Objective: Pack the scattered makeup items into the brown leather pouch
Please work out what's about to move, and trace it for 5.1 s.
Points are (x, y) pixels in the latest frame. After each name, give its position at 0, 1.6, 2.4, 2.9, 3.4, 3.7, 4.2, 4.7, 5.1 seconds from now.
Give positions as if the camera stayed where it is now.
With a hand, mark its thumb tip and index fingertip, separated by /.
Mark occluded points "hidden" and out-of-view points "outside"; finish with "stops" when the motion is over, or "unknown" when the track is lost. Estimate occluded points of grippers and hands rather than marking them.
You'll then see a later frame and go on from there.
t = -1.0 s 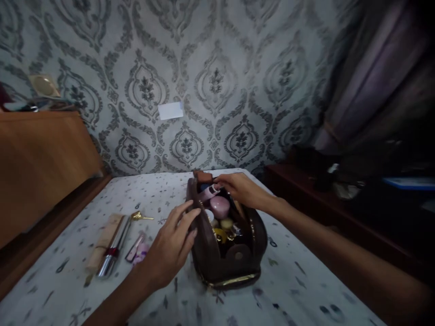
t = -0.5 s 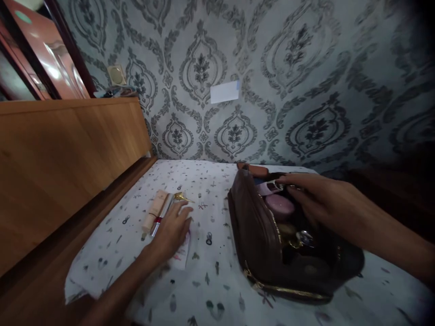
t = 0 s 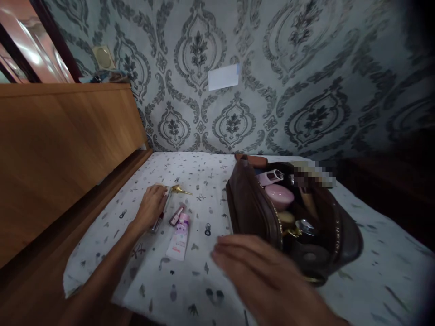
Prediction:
gold-capped applicator wand: (179, 189) (253, 169) outside (301, 172) hidden hidden hidden hidden hidden
left hand: (165, 195)/(169, 193) (260, 172)/(250, 161) (287, 217)/(308, 197) (284, 228)/(301, 214) (287, 233)/(295, 213) (283, 232)/(294, 213) (282, 231)/(295, 213) (281, 236)/(298, 214) (282, 233)/(302, 214)
right hand: (220, 277)/(200, 266) (240, 274)/(220, 241) outside/(389, 167) (302, 175)/(293, 172) (281, 184)/(274, 178) (275, 186)/(265, 183) (272, 186)/(270, 191) (288, 188)/(279, 191) (286, 206)/(277, 207)

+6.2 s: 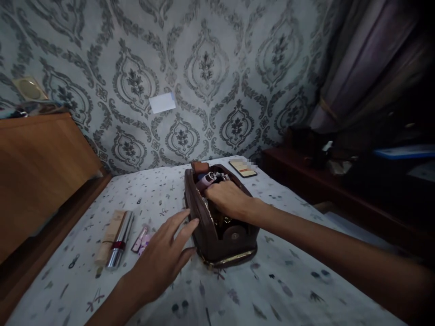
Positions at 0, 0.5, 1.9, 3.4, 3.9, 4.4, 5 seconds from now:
small pink lip gloss: (140, 239) (140, 239) (140, 239) (159, 253) (219, 201) (232, 182) (218, 198)
left hand: (190, 245)/(199, 224) (178, 254)/(188, 245) (135, 243)/(134, 242) unknown
right hand: (214, 197)/(212, 201) (213, 194)/(210, 198) (159, 268)/(155, 274) (161, 268)/(157, 236) (222, 197)/(219, 179) (232, 177)/(226, 169) (220, 200)/(215, 199)

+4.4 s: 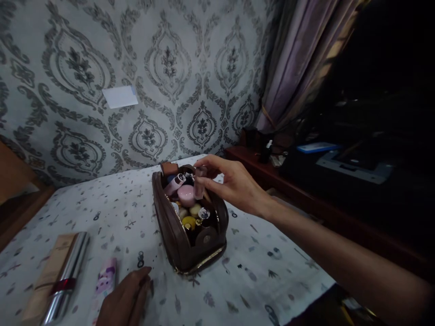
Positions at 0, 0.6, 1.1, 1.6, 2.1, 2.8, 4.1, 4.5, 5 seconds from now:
small pink lip gloss: (200, 183) (188, 201) (187, 202) (187, 199) hidden hidden hidden hidden hidden
silver bottle with red band: (67, 275) (67, 275) (67, 275) (67, 275) (67, 275) (67, 275) (78, 263) (119, 249) (108, 247)
left hand: (145, 290)/(152, 272) (147, 292)/(152, 273) (146, 295)/(152, 275) (145, 297)/(152, 275) (127, 285)/(127, 259) (68, 292)/(80, 269) (75, 285)/(71, 259) (123, 277)/(107, 252) unknown
right hand: (199, 179)/(193, 170) (189, 203)/(185, 203) (191, 204)/(185, 206) (188, 202)/(183, 204) (146, 292)/(142, 303) (123, 287)/(112, 293) (117, 291)/(111, 288) (124, 276)/(105, 270) (117, 292)/(116, 254)

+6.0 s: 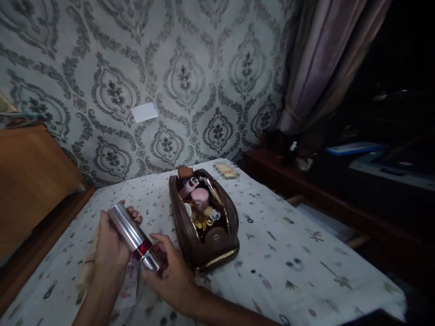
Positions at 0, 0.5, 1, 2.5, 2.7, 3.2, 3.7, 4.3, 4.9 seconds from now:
silver bottle with red band: (135, 238) (152, 239) (184, 231) (143, 248) (143, 252) (152, 238) stops
pink and white cream tube: (128, 286) (128, 286) (128, 286) (128, 273) (133, 261) (153, 260) (172, 254) (207, 189) (199, 184)
left hand: (110, 207)/(124, 205) (143, 196)/(147, 200) (158, 195)/(164, 200) (134, 256)/(130, 249) (132, 250)/(136, 237) (133, 235)/(143, 245) (148, 233)/(157, 242) (153, 235)/(163, 234) (153, 232)/(155, 227)
right hand: (145, 276)/(146, 239) (145, 279)/(145, 247) (190, 281)/(185, 231) (152, 273)/(154, 259) (155, 277)/(153, 265) (156, 266)/(153, 276) (185, 258)/(176, 257) (224, 178)/(227, 190) (210, 170)/(219, 186)

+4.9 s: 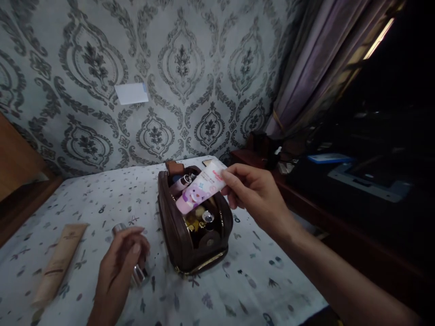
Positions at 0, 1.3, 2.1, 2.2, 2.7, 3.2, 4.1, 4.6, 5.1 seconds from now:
pink and white cream tube: (202, 187) (208, 182) (203, 198) (202, 198) (201, 199) (202, 202) (197, 207) stops
left hand: (139, 240)/(141, 231) (161, 211)/(164, 204) (138, 231)/(141, 226) (138, 232)/(141, 226) (178, 207)/(184, 201) (191, 203)/(187, 203) (185, 208)/(180, 207) (191, 194)/(189, 193) (184, 316)/(193, 267)
right hand: (217, 171)/(223, 189) (215, 169)/(217, 179) (207, 186)/(206, 191) (207, 186)/(206, 190) (207, 184)/(204, 187) (206, 186)/(205, 190) (200, 200)/(194, 198) (202, 194)/(195, 191) (161, 325)/(134, 314)

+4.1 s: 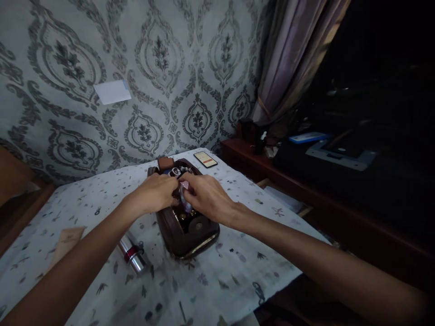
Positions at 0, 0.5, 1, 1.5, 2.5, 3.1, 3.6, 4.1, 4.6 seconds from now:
silver bottle with red band: (130, 253) (130, 253) (130, 253) (130, 253) (115, 252) (123, 234) (97, 243) (125, 262) (171, 249)
left hand: (174, 198)/(170, 198) (177, 184)/(177, 184) (172, 288)/(180, 248) (162, 316)/(174, 292) (98, 224)/(109, 220) (116, 225)/(134, 218) (81, 231)/(116, 222) unknown
right hand: (187, 190)/(182, 188) (187, 183)/(181, 182) (155, 301)/(130, 295) (130, 270)/(125, 256) (130, 269)/(119, 261) (129, 252)/(126, 251) (112, 269)/(118, 263) (131, 253)/(135, 233) (191, 251)/(188, 222)

